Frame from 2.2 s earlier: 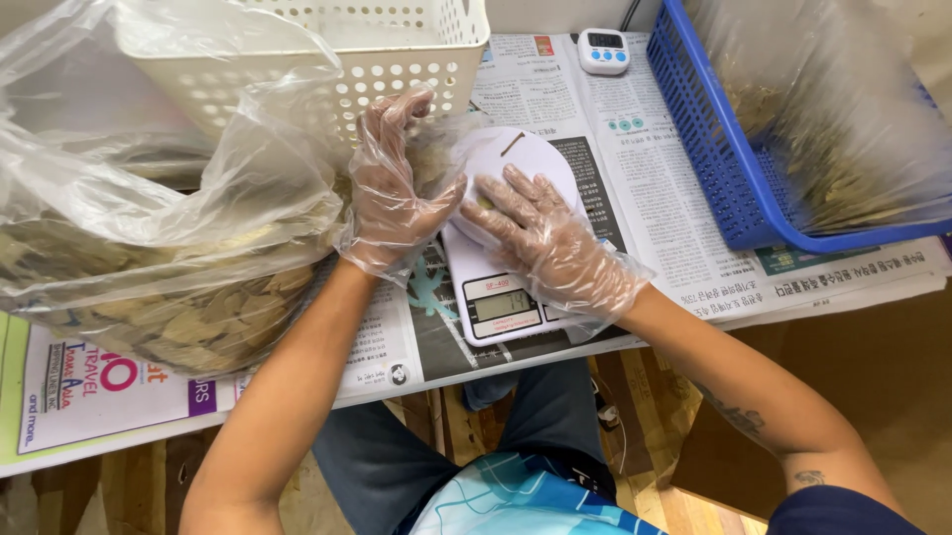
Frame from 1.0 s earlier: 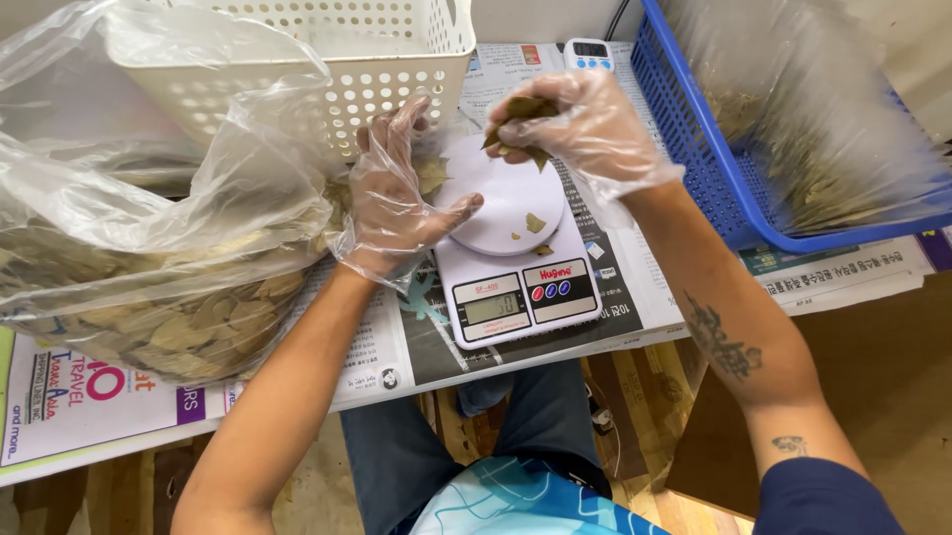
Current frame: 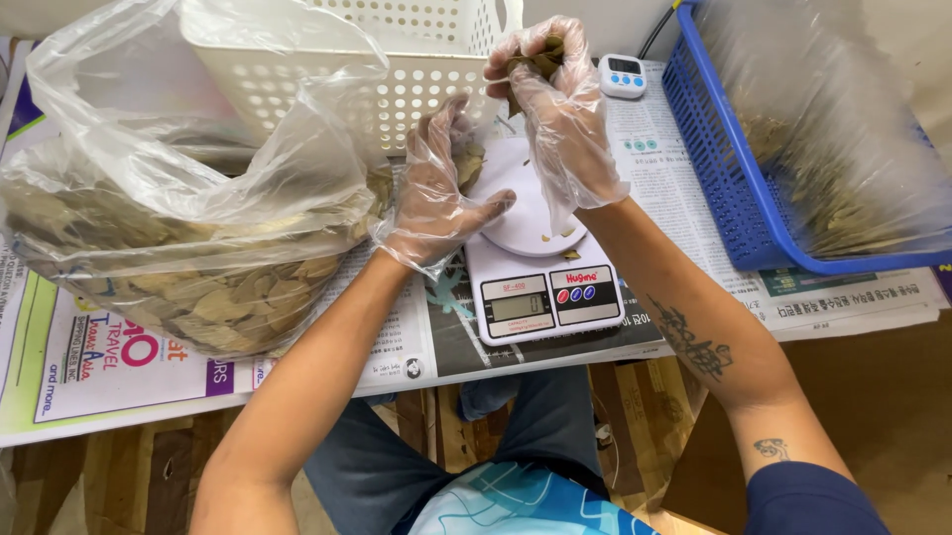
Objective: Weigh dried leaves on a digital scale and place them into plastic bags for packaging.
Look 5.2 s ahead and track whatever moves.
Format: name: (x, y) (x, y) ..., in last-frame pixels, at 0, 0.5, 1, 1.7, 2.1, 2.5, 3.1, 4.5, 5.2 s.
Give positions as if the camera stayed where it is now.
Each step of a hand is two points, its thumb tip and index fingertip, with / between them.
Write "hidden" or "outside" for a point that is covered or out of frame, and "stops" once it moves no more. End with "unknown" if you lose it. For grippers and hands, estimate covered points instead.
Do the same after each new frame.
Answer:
small clear plastic bag of dried leaves: (469, 159) (468, 158) (473, 165) (478, 164) (483, 173) (517, 195) (484, 169) (511, 193) (532, 200)
handful of dried bay leaves: (535, 65) (520, 110) (508, 129) (483, 166) hidden hidden hidden hidden hidden
left hand: (515, 195)/(458, 95) (514, 190)/(451, 93) (513, 192)/(454, 93) (514, 189)/(449, 90) (517, 195)/(467, 96) (540, 212)/(535, 126) (465, 161)/(486, 92) (531, 191)/(484, 106) (541, 222)/(508, 111)
right hand: (514, 63)/(531, 57) (502, 105)/(513, 94) (515, 124)/(512, 111) (514, 106)/(515, 104) (570, 130)/(561, 122) (581, 250)/(579, 221) (573, 244)/(565, 239) (569, 123)/(577, 131) (612, 144)/(618, 152)

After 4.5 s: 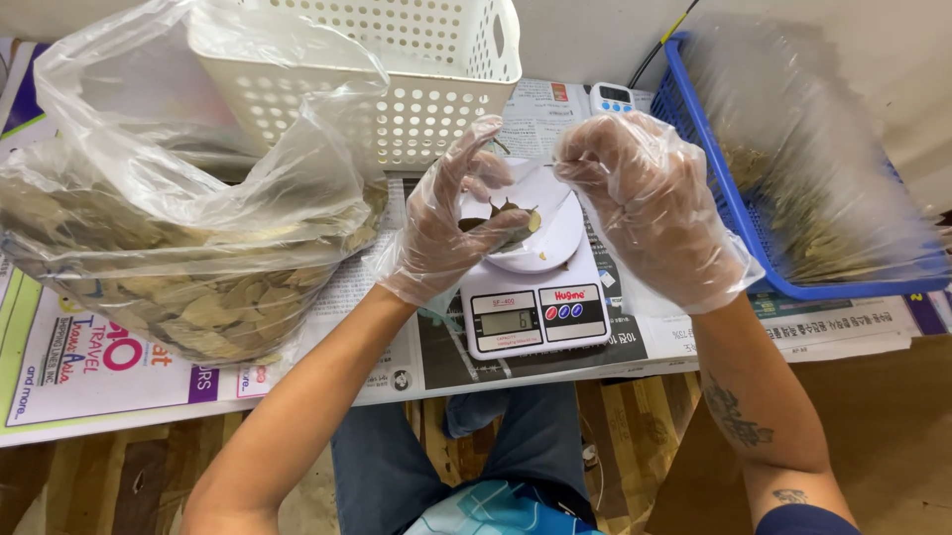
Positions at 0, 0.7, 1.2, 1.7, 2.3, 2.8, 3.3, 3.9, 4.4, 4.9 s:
small clear plastic bag of dried leaves: (509, 213) (528, 220) (524, 218) (519, 211) (511, 199) (519, 198) (512, 204) (512, 195) (505, 193) (498, 187)
small bunch of large dried bay leaves: hidden hidden hidden hidden hidden hidden hidden (537, 182) (549, 136) (567, 101)
left hand: (527, 211)/(485, 129) (536, 241)/(508, 134) (501, 239)/(513, 146) (525, 227)/(506, 135) (534, 229)/(521, 146) (542, 238)/(538, 175) (537, 239)/(537, 211) (533, 223)/(524, 173) (513, 201)/(510, 172) (505, 196)/(504, 169)
right hand: (567, 149)/(573, 157) (606, 170)/(612, 178) (565, 160)/(586, 186) (549, 211)/(531, 205) (536, 205)/(509, 182) (541, 179)/(534, 183) (522, 184)/(520, 177) (566, 167)/(528, 172) (577, 118)/(552, 115) (578, 96)/(563, 99)

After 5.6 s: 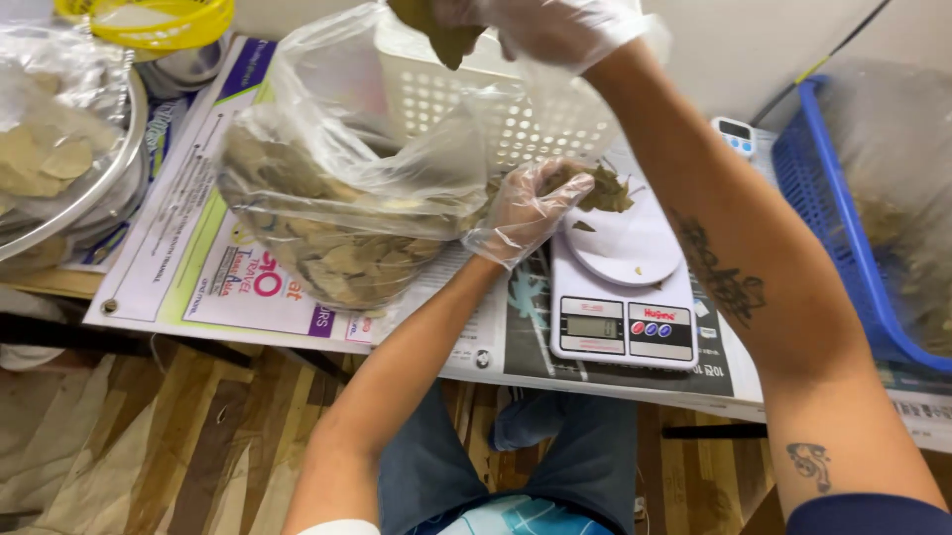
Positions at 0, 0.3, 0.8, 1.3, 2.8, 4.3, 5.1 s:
small clear plastic bag of dried leaves: (595, 189) (571, 185) (579, 189) (587, 190) hidden (628, 207) (638, 187)
small bunch of large dried bay leaves: (442, 25) (403, 67) (410, 48) (612, 32) (369, 135) stops
left hand: (602, 182)/(595, 169) (576, 186)/(591, 176) (571, 187)/(578, 173) (590, 212)/(586, 175) (539, 171)/(578, 184) (622, 226)/(626, 193) (609, 178)/(618, 168)
right hand: (464, 4)/(453, 15) (409, 61)/(410, 57) (414, 28)/(410, 25) (679, 4)/(657, 30) (456, 87)/(435, 46) (674, 158)/(689, 159) (655, 177)/(657, 163)

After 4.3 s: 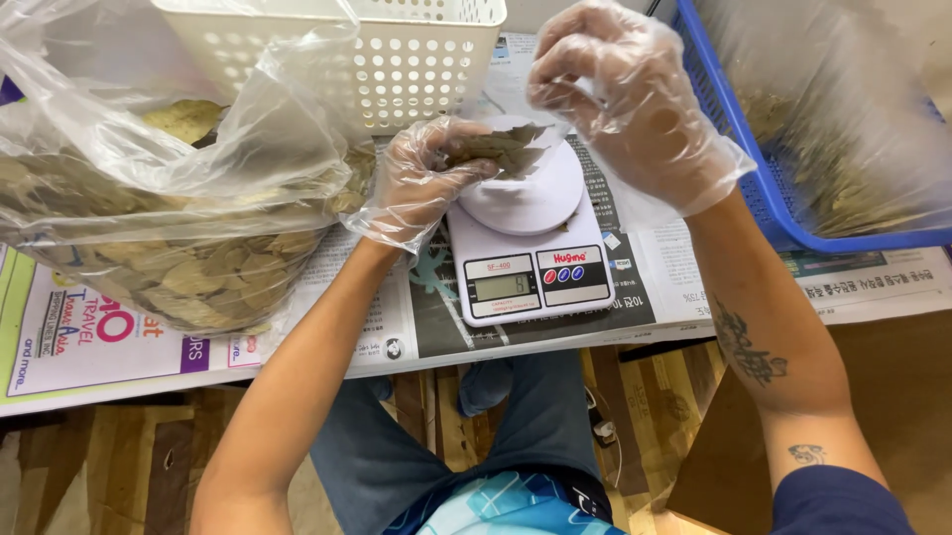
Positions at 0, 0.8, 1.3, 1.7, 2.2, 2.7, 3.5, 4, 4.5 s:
small clear plastic bag of dried leaves: (498, 152) (503, 127) (515, 110) (518, 131) (518, 135) (522, 133) (508, 124) (525, 117) (840, 63)
left hand: (498, 173)/(493, 136) (470, 123)/(480, 110) (515, 107)/(509, 94) (496, 131)/(495, 112) (514, 147)/(503, 123) (514, 136)/(497, 113) (486, 111)/(482, 105) (503, 123)/(491, 116) (818, 35)/(823, 15)
right hand: (518, 87)/(532, 85) (515, 112)/(515, 97) (509, 118)/(516, 78) (519, 123)/(527, 123) (510, 120)/(527, 128) (506, 121)/(521, 101) (511, 141)/(526, 99) (526, 108)/(545, 90) (880, 71)/(877, 32)

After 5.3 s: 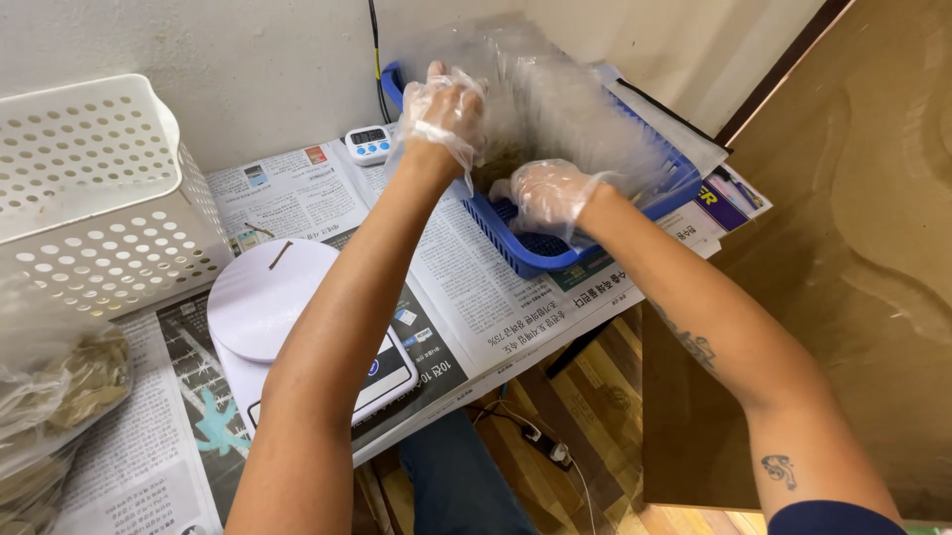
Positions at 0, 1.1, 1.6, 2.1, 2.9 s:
left hand: (465, 131)/(473, 103) (436, 186)/(410, 119) (185, 276)/(189, 264) (184, 290)/(181, 280) (1, 296)/(11, 282)
right hand: (514, 226)/(494, 196) (489, 154)/(511, 154) (265, 135)/(284, 145) (115, 153)/(115, 176) (124, 240)/(159, 227)

